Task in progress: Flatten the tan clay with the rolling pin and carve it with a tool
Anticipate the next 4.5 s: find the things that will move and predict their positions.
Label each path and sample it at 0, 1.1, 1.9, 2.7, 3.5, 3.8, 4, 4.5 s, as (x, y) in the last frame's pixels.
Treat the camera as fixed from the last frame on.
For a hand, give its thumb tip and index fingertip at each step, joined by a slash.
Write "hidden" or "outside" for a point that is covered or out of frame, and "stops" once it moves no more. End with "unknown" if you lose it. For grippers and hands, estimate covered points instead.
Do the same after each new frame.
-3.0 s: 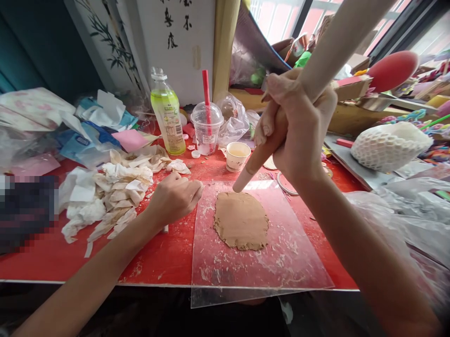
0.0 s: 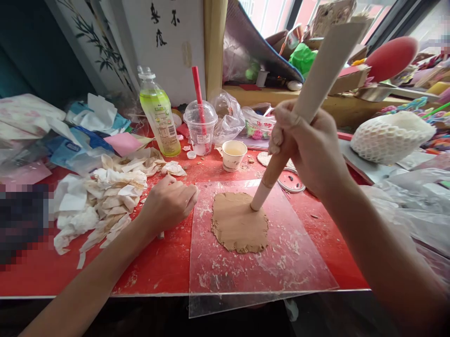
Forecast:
wooden rolling pin: (287, 142) (284, 140) (287, 140) (290, 139) (310, 154) (312, 166) (335, 150) (314, 161)
right hand: (276, 113)/(279, 119) (281, 141)/(270, 135) (277, 150)/(275, 143) (271, 166)/(272, 151) (279, 168)/(284, 164) (276, 173)/(286, 170) (308, 155)/(319, 156) (287, 166)/(297, 168)

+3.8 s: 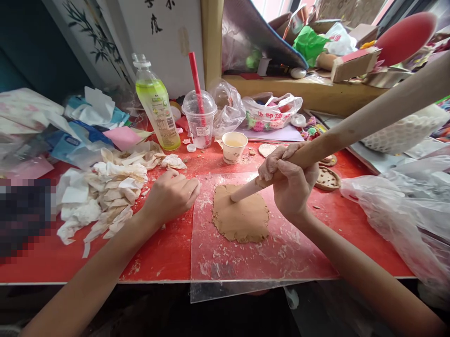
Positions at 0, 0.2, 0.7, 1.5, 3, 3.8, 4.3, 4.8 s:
wooden rolling pin: (313, 152) (338, 133) (315, 148) (320, 149) (348, 143) (300, 156) (314, 147) (321, 131)
left hand: (197, 185)/(189, 191) (194, 182)/(187, 188) (193, 183)/(187, 189) (193, 183)/(187, 188) (214, 233)/(213, 186) (214, 231)/(213, 185) unknown
right hand: (276, 161)/(286, 157) (309, 141)/(321, 141) (288, 154)/(298, 156) (322, 145)/(327, 153) (349, 141)/(358, 148) (302, 144)/(309, 154) (312, 138)/(320, 145) (311, 131)/(320, 136)

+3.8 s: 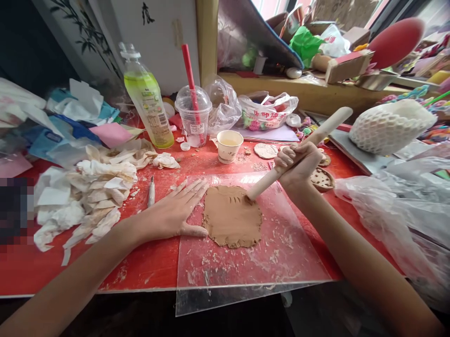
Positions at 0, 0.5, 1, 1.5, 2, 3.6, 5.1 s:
wooden rolling pin: (297, 156) (310, 147) (318, 130) (275, 129) (257, 134) hidden (334, 304)
right hand: (299, 143)/(305, 154) (309, 138)/(316, 145) (308, 130)/(317, 135) (270, 120)/(281, 127) (248, 124)/(259, 131) unknown

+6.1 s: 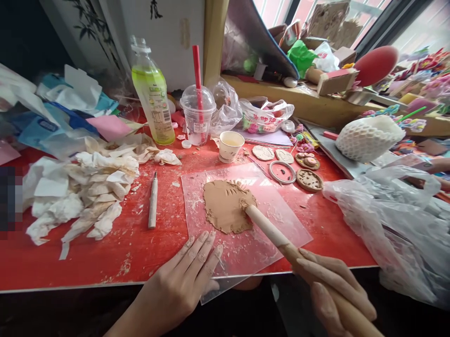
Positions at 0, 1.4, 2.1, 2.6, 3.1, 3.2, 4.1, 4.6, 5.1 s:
wooden rolling pin: (308, 270) (291, 183) (302, 170) (292, 170) (293, 168) (290, 171) (276, 168) (275, 144) (260, 163)
flat tan clay slab: (229, 206) (225, 213) stops
left hand: (217, 275)/(219, 250) (208, 282)/(210, 253) (206, 282)/(209, 253) (208, 282)/(210, 253) (207, 281)/(209, 253) (207, 281)/(210, 253) (208, 283)/(209, 254) (205, 283)/(207, 254) (204, 281)/(208, 253)
right hand: (313, 283)/(302, 264) (297, 166)/(300, 178) (308, 157)/(312, 167) (294, 153)/(298, 170) (297, 154)/(300, 166) (292, 154)/(295, 167) (277, 153)/(283, 163) (272, 130)/(280, 137) (260, 143)/(267, 151)

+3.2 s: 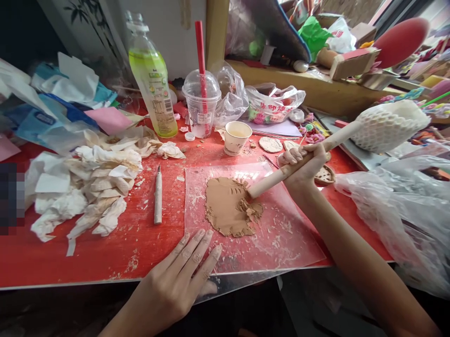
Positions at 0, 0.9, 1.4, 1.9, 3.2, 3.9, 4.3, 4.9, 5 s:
wooden rolling pin: (301, 162) (285, 160) (284, 133) (268, 154) (285, 155) (283, 148) (270, 151) (275, 147) (268, 151)
left hand: (216, 277)/(217, 249) (216, 279)/(216, 250) (213, 279)/(215, 250) (213, 277)/(216, 248) (212, 274)/(215, 249) (211, 275)/(216, 250) (208, 275)/(216, 250) stops
right hand: (304, 144)/(307, 157) (287, 143)/(292, 154) (282, 118)/(290, 125) (268, 133)/(276, 141) (285, 135)/(292, 146) (285, 130)/(289, 140) (268, 130)/(276, 142) (274, 130)/(279, 140) (268, 130)/(274, 141)

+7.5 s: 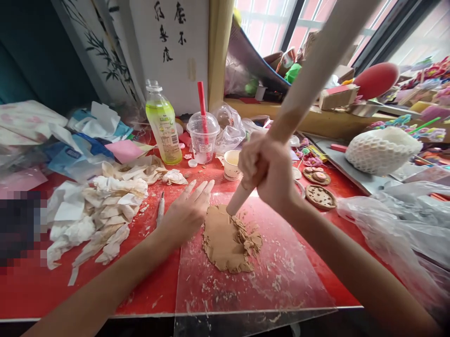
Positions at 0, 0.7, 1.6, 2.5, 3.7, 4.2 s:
wooden rolling pin: (280, 134) (265, 146) (321, 130) (256, 154) (295, 146) (308, 156)
left hand: (200, 206)/(210, 192) (201, 206)/(211, 194) (197, 199)/(205, 189) (196, 203)/(203, 198) (199, 204)/(208, 194) (199, 203)/(207, 191)
right hand: (247, 149)/(261, 165) (239, 163)/(255, 177) (257, 169)/(272, 186) (235, 187)/(248, 192) (246, 201)/(260, 205) (242, 212)/(252, 212)

